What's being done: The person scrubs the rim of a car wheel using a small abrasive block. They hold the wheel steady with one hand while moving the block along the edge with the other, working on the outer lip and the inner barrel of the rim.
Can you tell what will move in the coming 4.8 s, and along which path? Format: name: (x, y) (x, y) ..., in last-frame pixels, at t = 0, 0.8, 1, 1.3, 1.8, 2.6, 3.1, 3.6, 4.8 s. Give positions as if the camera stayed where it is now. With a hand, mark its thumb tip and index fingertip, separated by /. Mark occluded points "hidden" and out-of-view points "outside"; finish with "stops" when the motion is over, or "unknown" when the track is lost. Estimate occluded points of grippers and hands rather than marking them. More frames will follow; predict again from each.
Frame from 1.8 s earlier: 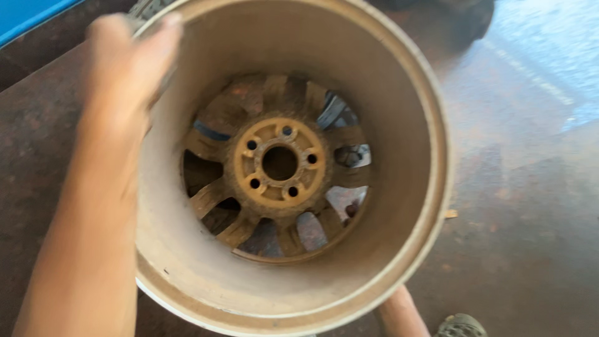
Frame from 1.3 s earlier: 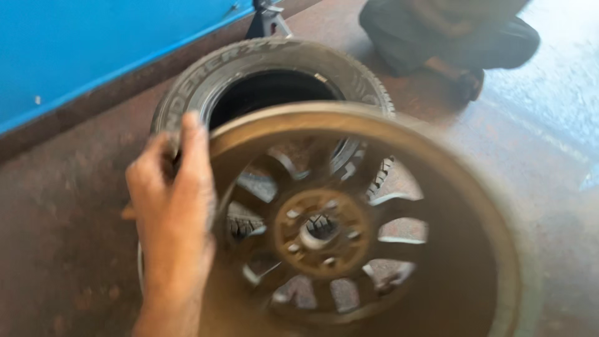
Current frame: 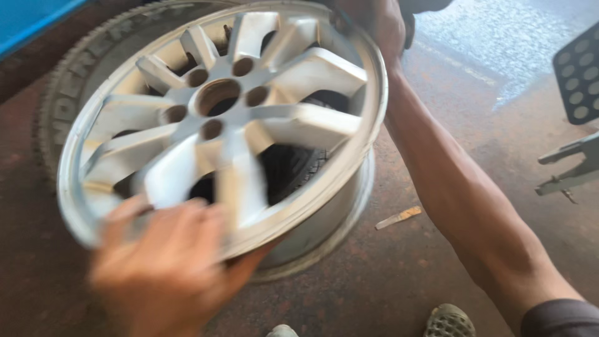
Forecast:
silver alloy wheel rim: (220, 126) (235, 94) (232, 97) (236, 103) (231, 104) (228, 122) (221, 138) (216, 143) (218, 122)
small dark abrasive block: hidden (381, 152) (373, 147) (377, 136) (371, 139) (350, 183) (387, 140) hidden (368, 163)
left hand: (271, 234)/(214, 223) (336, 167)/(271, 162) (324, 196)/(313, 128) (330, 195)/(314, 146) (327, 203)/(307, 151) (326, 191)/(292, 110) (332, 183)/(288, 108) (339, 176)/(290, 105) (316, 182)/(273, 91)
right hand: outside (374, 142)/(369, 140) (354, 143)/(361, 147) (354, 124)/(357, 118) (348, 129)/(361, 115) (339, 166)/(347, 161) (360, 128)/(359, 127) (379, 102)/(364, 104) (350, 160)/(354, 162)

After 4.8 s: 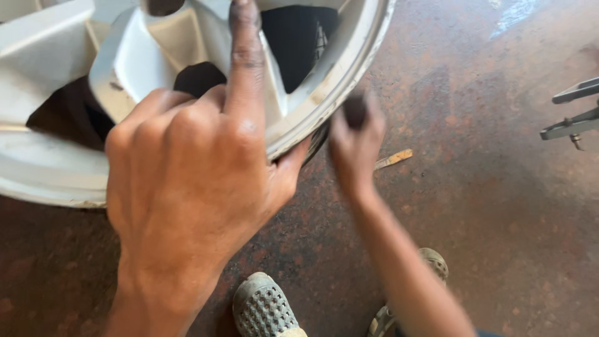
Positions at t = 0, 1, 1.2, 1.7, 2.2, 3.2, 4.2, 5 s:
silver alloy wheel rim: (164, 37) (216, 16) (197, 9) (194, 2) (179, 13) (173, 18) (160, 6) outside
small dark abrasive block: (355, 110) (368, 40) (356, 103) (359, 96) (362, 88) (356, 109) hidden hidden
left hand: (301, 126)/outside (289, 135)/outside (291, 138)/outside (296, 147)/outside (307, 137)/outside (296, 146)/(244, 0) (272, 199)/(242, 93) (220, 159)/(133, 136)
right hand: (335, 107)/(339, 109) (344, 33)/(342, 18) (339, 98)/(342, 86) (347, 56)/(354, 46) (340, 74)/(345, 67) (334, 90)/(339, 86) (334, 73)/(336, 63) (324, 48)/(349, 23)

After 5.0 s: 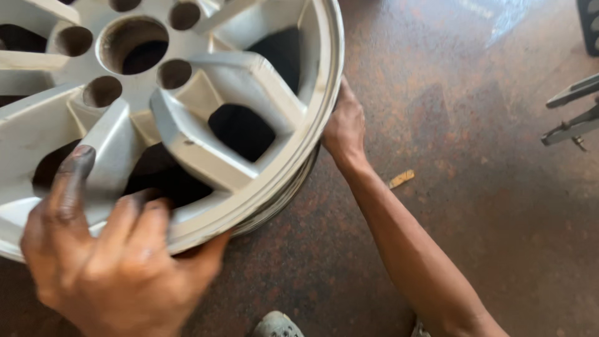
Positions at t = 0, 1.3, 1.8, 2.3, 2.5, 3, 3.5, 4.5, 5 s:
silver alloy wheel rim: (145, 80) (163, 93) (177, 104) (146, 122) (153, 126) (158, 116) (159, 111) (132, 95) (109, 94)
small dark abrasive block: hidden (332, 149) (342, 101) (332, 164) (343, 99) (348, 131) (333, 138) (328, 91) (314, 132)
left hand: (225, 217)/(151, 208) (250, 200)/(186, 192) (264, 197)/(195, 180) (234, 212)/(165, 202) (225, 222)/(154, 203) (231, 217)/(146, 161) (222, 213)/(129, 161) (239, 167)/(139, 112) (267, 119)/(214, 120)
right hand: (310, 100)/(329, 75) (313, 131)/(316, 122) (314, 107)/(319, 96) (311, 146)/(318, 149) (313, 105)/(317, 95) (316, 125)/(317, 120) (312, 130)/(318, 140) (316, 91)/(311, 78) (297, 137)/(291, 112)

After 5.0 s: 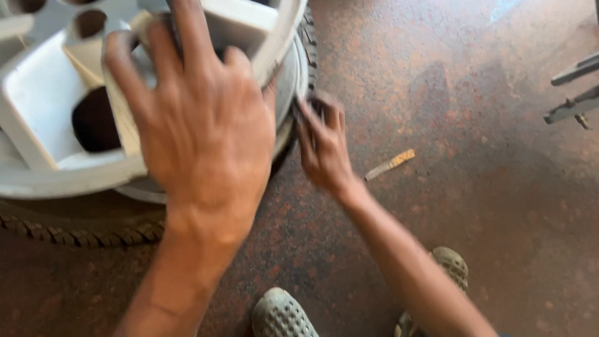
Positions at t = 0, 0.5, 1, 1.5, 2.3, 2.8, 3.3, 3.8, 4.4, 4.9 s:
silver alloy wheel rim: (108, 51) (158, 40) (150, 29) (139, 48) (146, 52) (156, 57) (147, 62) (158, 66) (153, 87) (166, 85)
small dark abrasive block: (318, 109) (336, 75) (340, 98) (332, 52) (340, 76) (349, 68) (343, 73) (336, 93) (328, 110) hidden
left hand: (269, 87)/(215, 86) (254, 133)/(222, 107) (260, 139)/(220, 111) (265, 123)/(224, 99) (240, 140)/(209, 119) (239, 144)/(216, 129) (236, 146)/(211, 128) (207, 164)/(165, 125) (178, 179)/(125, 158) (242, 172)/(168, 166)
right hand: (301, 113)/(296, 87) (319, 93)/(311, 71) (326, 101)/(313, 78) (321, 54)/(319, 51) (339, 88)/(327, 66) (333, 91)/(325, 69) (345, 84)/(329, 61) (334, 95)/(316, 92) (324, 111)/(309, 105) (331, 85)/(320, 83)

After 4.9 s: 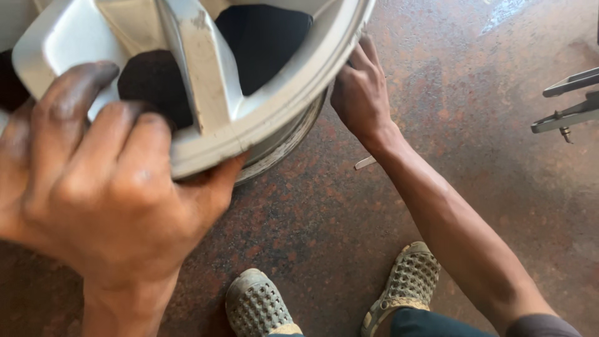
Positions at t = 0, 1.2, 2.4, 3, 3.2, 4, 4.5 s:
silver alloy wheel rim: (159, 33) (147, 25) (133, 27) (139, 9) (140, 15) (138, 20) outside
small dark abrasive block: hidden (337, 80) (345, 67) (344, 77) (343, 80) (340, 95) (340, 102)
left hand: (240, 145)/(155, 131) (221, 124)/(147, 18) (244, 117)/(148, 25) (240, 114)/(152, 14) (248, 110)/(162, 15) (179, 147)/(109, 89) (206, 136)/(115, 104)
right hand: (333, 64)/(322, 60) (324, 71)/(332, 72) (315, 57)/(319, 42) (310, 67)/(331, 43) (319, 48)/(336, 27) (315, 91)/(321, 87) (315, 80)/(322, 78)

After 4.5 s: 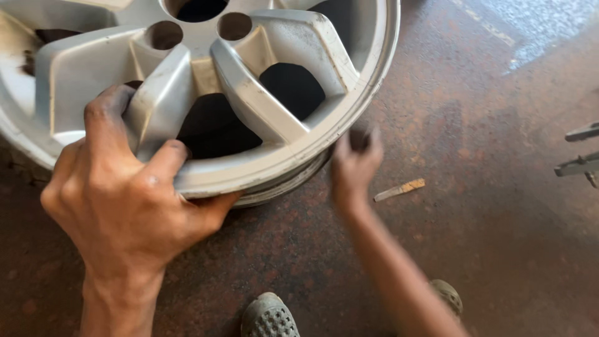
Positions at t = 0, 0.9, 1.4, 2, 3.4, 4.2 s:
silver alloy wheel rim: (192, 51) (181, 52) (181, 34) (194, 49) (183, 52) (198, 25)
small dark abrasive block: (359, 139) (356, 96) (344, 137) (362, 77) hidden hidden
left hand: (241, 166)/(167, 134) (251, 165)/(173, 128) (221, 167)/(200, 108) (225, 153)/(133, 58) (303, 139)/(200, 64) (303, 141)/(193, 55)
right hand: (338, 117)/(344, 115) (338, 95)/(343, 103) (331, 117)/(334, 126) (337, 73)/(343, 69) (343, 84)/(347, 80) (339, 56)/(344, 44)

